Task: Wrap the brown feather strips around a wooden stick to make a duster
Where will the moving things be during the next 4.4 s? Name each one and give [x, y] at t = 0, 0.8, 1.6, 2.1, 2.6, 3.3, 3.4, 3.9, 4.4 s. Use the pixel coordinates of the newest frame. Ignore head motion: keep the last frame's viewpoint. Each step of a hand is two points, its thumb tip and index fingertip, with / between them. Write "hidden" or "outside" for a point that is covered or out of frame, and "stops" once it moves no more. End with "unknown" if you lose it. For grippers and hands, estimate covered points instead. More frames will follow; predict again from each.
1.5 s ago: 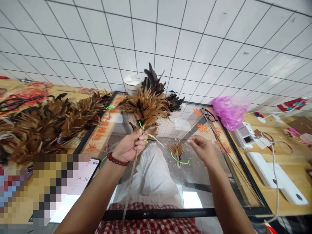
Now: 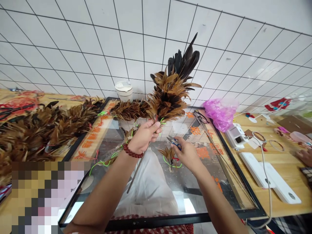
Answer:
feather duster with green string: [166, 103] [142, 119] [159, 123] [159, 120] [149, 121] [153, 125] [156, 126] [166, 131] [181, 133]
blue thread snips: [175, 142] [185, 143] stops
left hand: [165, 122]/[157, 127] [141, 133]/[142, 134] [158, 140]/[158, 144] [154, 139]/[155, 144] [148, 137]/[149, 143] [151, 143]/[154, 149] [154, 144]/[156, 151] [162, 150]/[160, 158] [142, 134]/[140, 139]
right hand: [173, 145]/[174, 139] [191, 154]/[192, 151] [170, 153]/[170, 143] [159, 143]/[162, 148] [160, 141]/[162, 147] [161, 142]/[166, 145] [161, 146]/[164, 148] [162, 153]/[163, 161] [167, 146]/[168, 142]

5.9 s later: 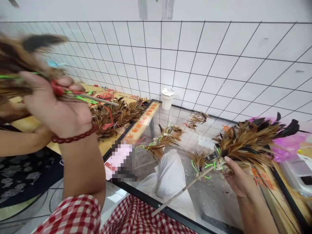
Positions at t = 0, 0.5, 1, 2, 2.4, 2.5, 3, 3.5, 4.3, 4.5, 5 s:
feather duster with green string: [241, 146] [244, 145] [216, 124] [196, 125] [196, 124] [196, 123] [187, 116] [189, 114] [186, 110] [189, 111] [199, 120]
right hand: [225, 157]/[224, 154] [225, 158]/[224, 156] [202, 140]/[202, 138] [196, 136]/[200, 142] [190, 137]/[193, 143] [191, 137]/[194, 141] [187, 144]/[187, 145] [189, 140]/[187, 144] [194, 141]/[194, 138] [186, 141]/[185, 137] [186, 137]/[188, 140]

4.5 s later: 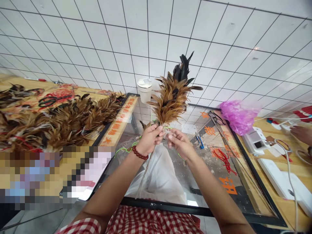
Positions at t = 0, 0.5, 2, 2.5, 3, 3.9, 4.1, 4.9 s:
feather duster with green string: [169, 104] [179, 112] [172, 113] [172, 110] [175, 113] [165, 110] [167, 108] [158, 106]
left hand: [166, 127]/[160, 131] [166, 135]/[167, 138] [164, 131]/[165, 137] [166, 128]/[164, 133] [170, 132]/[167, 137] [167, 128]/[165, 132] [167, 128]/[163, 133] [157, 131]/[160, 131]
right hand: [169, 136]/[168, 132] [169, 132]/[171, 134] [167, 133]/[169, 139] [167, 132]/[168, 136] [168, 138]/[168, 138] [175, 135]/[175, 138] [175, 132]/[177, 137] [175, 128]/[178, 134]

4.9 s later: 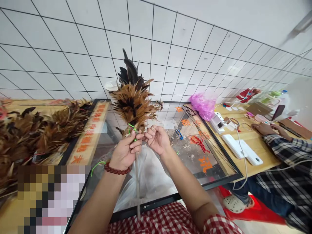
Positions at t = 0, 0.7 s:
feather duster with green string: [133, 109] [153, 110]
left hand: [136, 134]/[140, 134] [143, 130]/[139, 135]
right hand: [153, 127]/[157, 133] [151, 134]/[149, 129]

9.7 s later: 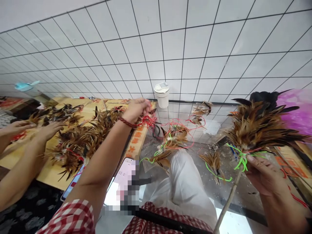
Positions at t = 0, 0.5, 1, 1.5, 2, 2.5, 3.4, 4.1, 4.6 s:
large black scissors: [156, 129] [155, 128] [142, 118] [124, 107] [133, 98] [122, 113] [154, 122] [152, 122] [153, 118]
tangled bunch of red strings: [148, 121] [152, 123] [144, 119] [134, 114] [133, 113] [133, 126] [156, 135] [148, 137] [150, 137]
left hand: [150, 103]/[150, 107] [151, 121]/[147, 123] [137, 108]/[135, 110] [114, 91]/[123, 97] [99, 113]/[112, 107] [102, 95]/[116, 97] [150, 130]/[152, 124] [134, 151]/[137, 147] [154, 126]/[154, 124]
right hand: [248, 157]/[254, 169] [248, 158]/[254, 168] [248, 157]/[254, 168] [247, 157]/[249, 164] [247, 158]/[253, 169] [247, 158]/[252, 168] [247, 158]/[254, 169] [246, 157]/[255, 170] [244, 156]/[251, 169]

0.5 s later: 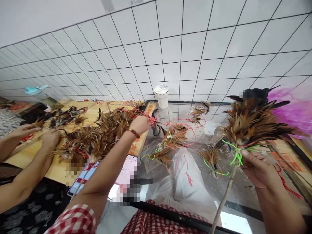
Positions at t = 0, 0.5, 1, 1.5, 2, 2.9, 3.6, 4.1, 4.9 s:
large black scissors: [155, 127] [143, 117] [126, 106] [134, 97] [124, 111] [154, 122] [152, 121] [153, 118] [131, 99]
tangled bunch of red strings: [152, 122] [144, 118] [135, 112] [134, 112] [134, 124] [156, 134] [149, 135] [151, 136] [147, 125]
left hand: [151, 121]/[147, 122] [138, 108]/[136, 110] [117, 92]/[125, 98] [104, 111]/[116, 107] [107, 96]/[119, 98] [151, 129]/[153, 124] [135, 147]/[138, 144] [154, 126]/[154, 124] [141, 98]/[138, 98]

